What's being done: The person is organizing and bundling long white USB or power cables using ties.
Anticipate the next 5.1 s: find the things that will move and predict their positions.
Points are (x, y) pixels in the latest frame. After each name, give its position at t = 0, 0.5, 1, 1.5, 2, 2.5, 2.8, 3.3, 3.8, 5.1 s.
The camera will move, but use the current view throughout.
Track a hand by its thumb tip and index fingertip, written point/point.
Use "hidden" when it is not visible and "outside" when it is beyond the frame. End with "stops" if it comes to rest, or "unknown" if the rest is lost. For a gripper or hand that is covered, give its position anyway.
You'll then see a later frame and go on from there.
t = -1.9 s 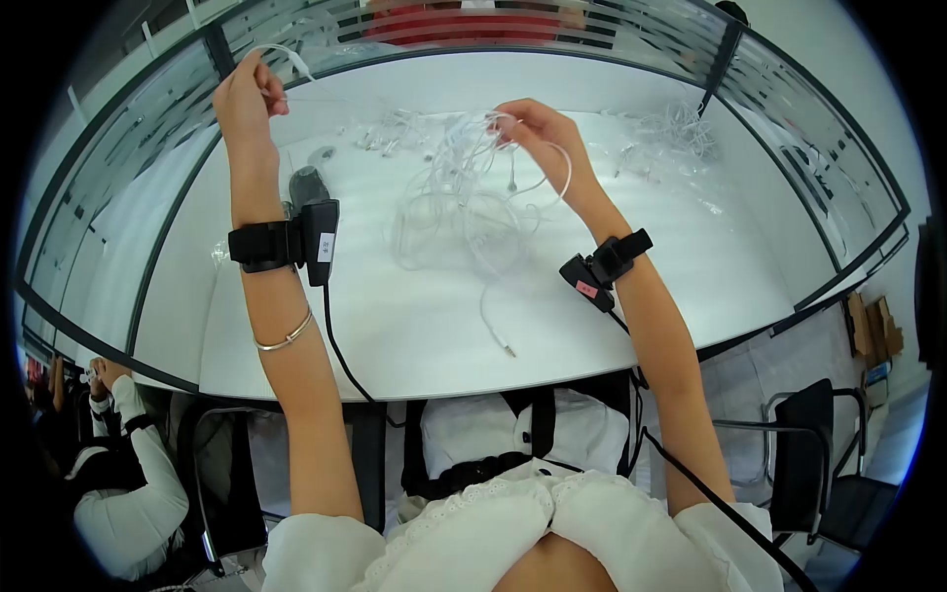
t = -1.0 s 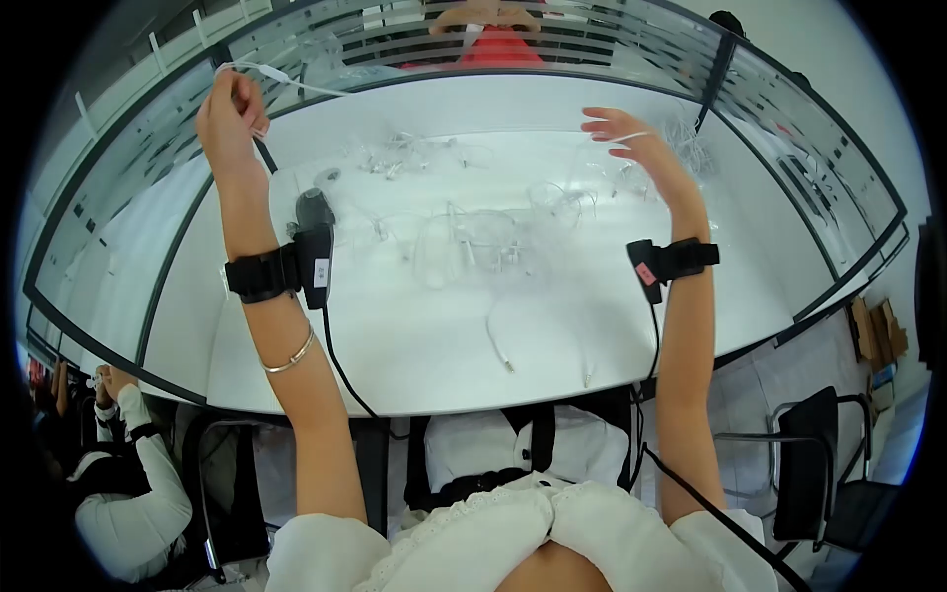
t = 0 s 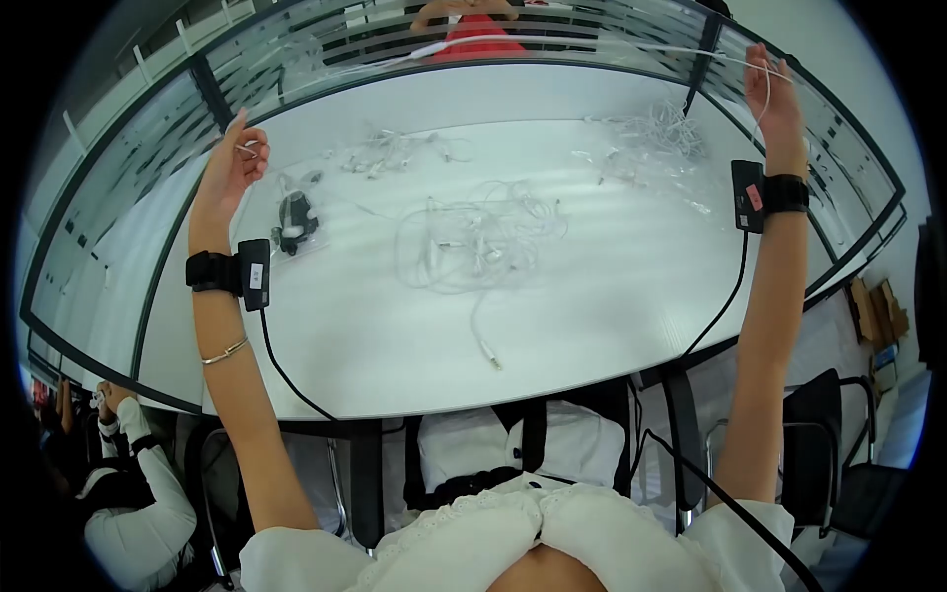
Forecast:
white earphone cable: (488, 38) (385, 114) (415, 197) (404, 233) (422, 235) (421, 198) (458, 133) (431, 87) (425, 214) (392, 233)
left hand: (244, 113)/(261, 141) (278, 23)/(301, 64) (332, 79)/(338, 149) (339, 123)/(353, 193) (291, 148)/(311, 195) (195, 134)/(241, 162) (109, 159)/(147, 170) (113, 168)/(140, 180) (99, 180)/(140, 176) (363, 141)/(420, 204)
right hand: (781, 59)/(758, 44) (497, 35)/(466, 93) (421, 159)/(418, 171) (425, 213)/(426, 207) (533, 112)/(511, 123) (544, 114)/(535, 112) (730, 93)/(708, 87) (746, 132)/(737, 123) (742, 185)/(753, 208) (473, 185)/(472, 205)

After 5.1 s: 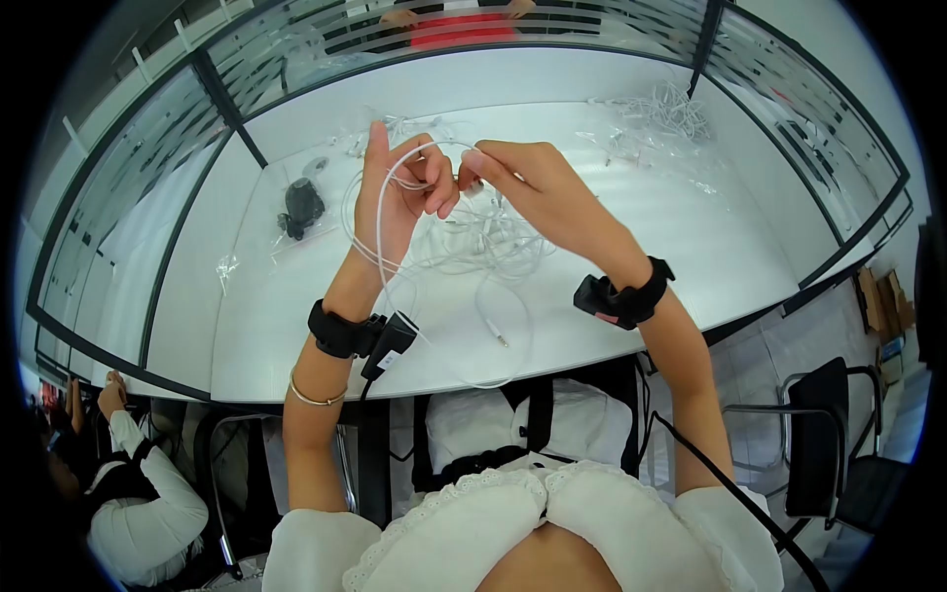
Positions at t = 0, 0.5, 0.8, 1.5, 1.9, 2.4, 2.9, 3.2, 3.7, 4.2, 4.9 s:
white earphone cable: (397, 207) (394, 217) (399, 222) (412, 213) (464, 232) (472, 231) (457, 223) (451, 224) (480, 173) (516, 165) (527, 164)
left hand: (367, 118)/(424, 178) (369, 131)/(420, 186) (372, 139)/(419, 191) (406, 211)/(426, 167) (460, 187)/(490, 201) (466, 203)/(459, 243) (445, 186)/(449, 224) (438, 179)/(446, 217) (455, 191)/(438, 228) (448, 201)/(418, 233) (404, 181)/(364, 212)
right hand: (476, 158)/(476, 180) (465, 160)/(468, 178) (462, 169)/(463, 191) (482, 163)/(511, 193) (476, 200)/(505, 208) (487, 206)/(518, 216) (437, 182)/(445, 206) (439, 158)/(448, 205) (529, 104)/(525, 127) (687, 88)/(677, 101) (725, 141)/(724, 156)

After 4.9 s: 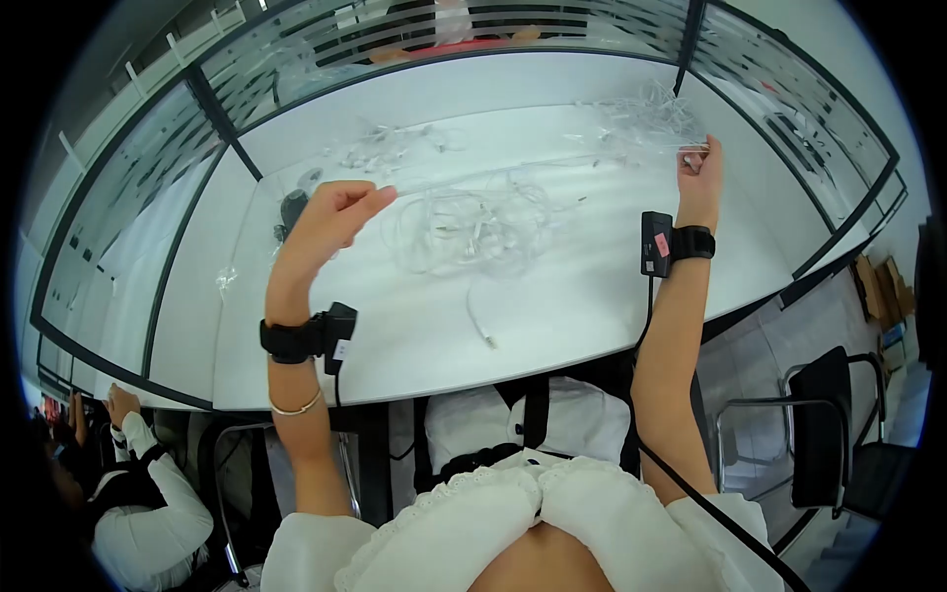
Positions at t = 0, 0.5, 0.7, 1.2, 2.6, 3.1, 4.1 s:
white earphone cable: (511, 169) (470, 175) (426, 179) (422, 204) (438, 249) (464, 245) (461, 262)
left hand: (392, 190)/(355, 221) (301, 264)/(286, 290) (252, 271)/(242, 302) (281, 293)/(283, 316) (412, 227)/(424, 247) (471, 261)/(467, 293) (417, 269)/(388, 311)
right hand: (710, 136)/(709, 150) (669, 64)/(663, 97) (638, 70)/(638, 107) (586, 76)/(600, 90) (482, 213)/(477, 211) (464, 176)/(438, 209) (557, 186)/(544, 184)

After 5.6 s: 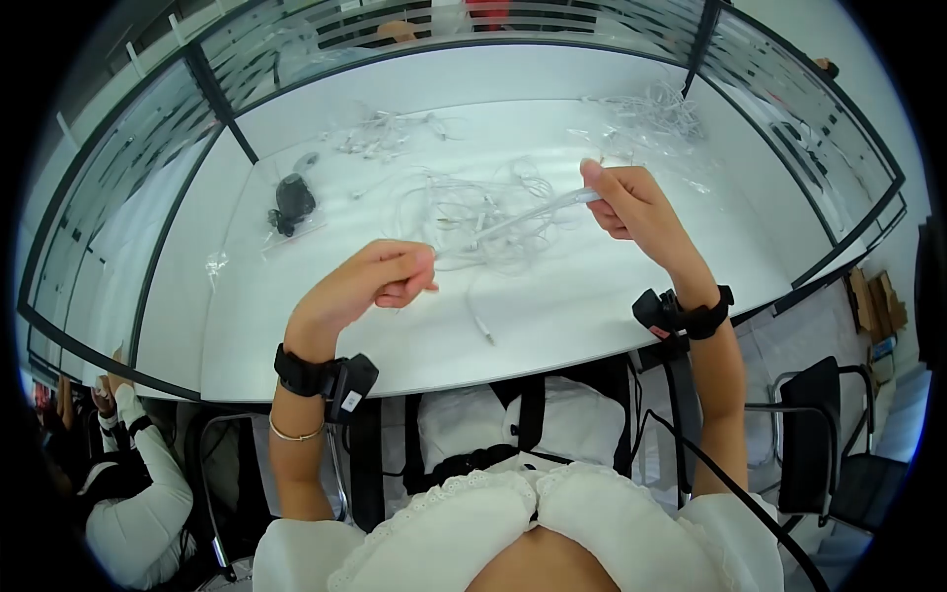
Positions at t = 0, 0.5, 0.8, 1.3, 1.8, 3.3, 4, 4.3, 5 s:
white earphone cable: (511, 223) (479, 196) (432, 106) (422, 169) (402, 187) (445, 207) (411, 190) (406, 176) (414, 180)
left hand: (428, 243)/(399, 287) (397, 200)/(353, 232) (406, 153)/(386, 193) (433, 198)/(424, 223) (396, 177)/(398, 214) (457, 204)/(463, 226) (415, 187)/(424, 201) (413, 177)/(429, 188) (427, 187)/(445, 208)
right hand: (585, 168)/(618, 214) (562, 183)/(604, 218) (483, 106)/(504, 150) (437, 187)/(454, 197) (427, 211)/(445, 213) (468, 157)/(465, 147) (444, 216)/(423, 199) (430, 218)/(417, 182) (441, 196)/(439, 185)

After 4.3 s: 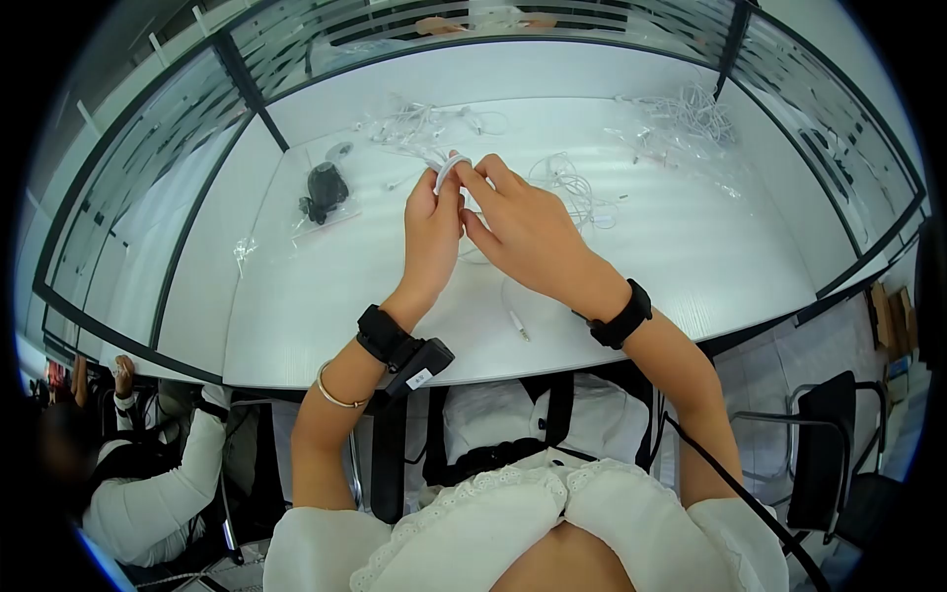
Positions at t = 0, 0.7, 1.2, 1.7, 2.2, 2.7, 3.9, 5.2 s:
white earphone cable: (448, 167) (455, 172) (467, 169) (470, 171) (468, 170) (463, 174) (506, 175) (570, 187)
left hand: (454, 168)/(470, 181) (468, 180)/(486, 202) (468, 169)/(478, 203) (464, 164)/(456, 201) (447, 147)/(463, 188) (439, 148)/(454, 187) (498, 188)/(494, 213) (548, 233)/(519, 261)
right hand: (472, 211)/(460, 174) (483, 189)/(480, 178) (477, 185)/(478, 173) (471, 187)/(484, 179) (471, 185)/(475, 172) (461, 194)/(470, 179) (516, 127)/(519, 164) (610, 90)/(605, 127)

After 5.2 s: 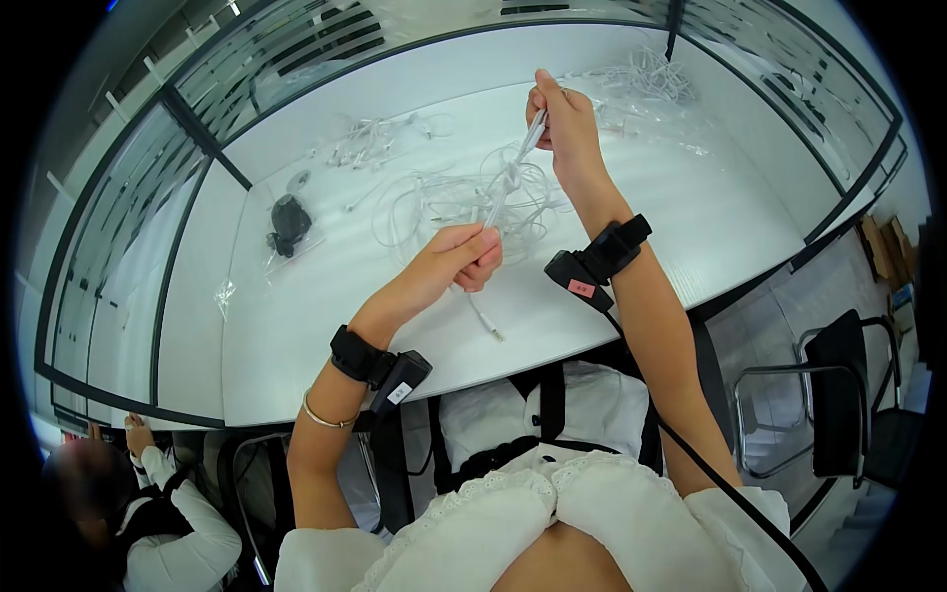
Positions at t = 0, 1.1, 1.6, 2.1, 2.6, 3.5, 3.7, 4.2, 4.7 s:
white earphone cable: (511, 178) (394, 193) (444, 200) (447, 196) (400, 128) (372, 134) stops
white earphone cable: (473, 204) (473, 204) (473, 204) (473, 204) (473, 204) (474, 222) (464, 193) (491, 175) (498, 181)
left hand: (497, 229)/(473, 263) (399, 172)/(412, 182) (459, 207)/(472, 199) (457, 211)/(467, 226) (377, 123)/(379, 104) (426, 233)/(421, 221) (392, 188)/(379, 196) (231, 184)/(250, 197) (248, 213)/(261, 228)
right hand: (540, 69)/(542, 107) (446, 203)/(438, 208) (445, 183)/(448, 187) (456, 151)/(453, 167) (477, 177)/(479, 149) (499, 205)/(493, 190) (504, 146)/(522, 160) (700, 104)/(690, 122) (731, 123)/(724, 128)

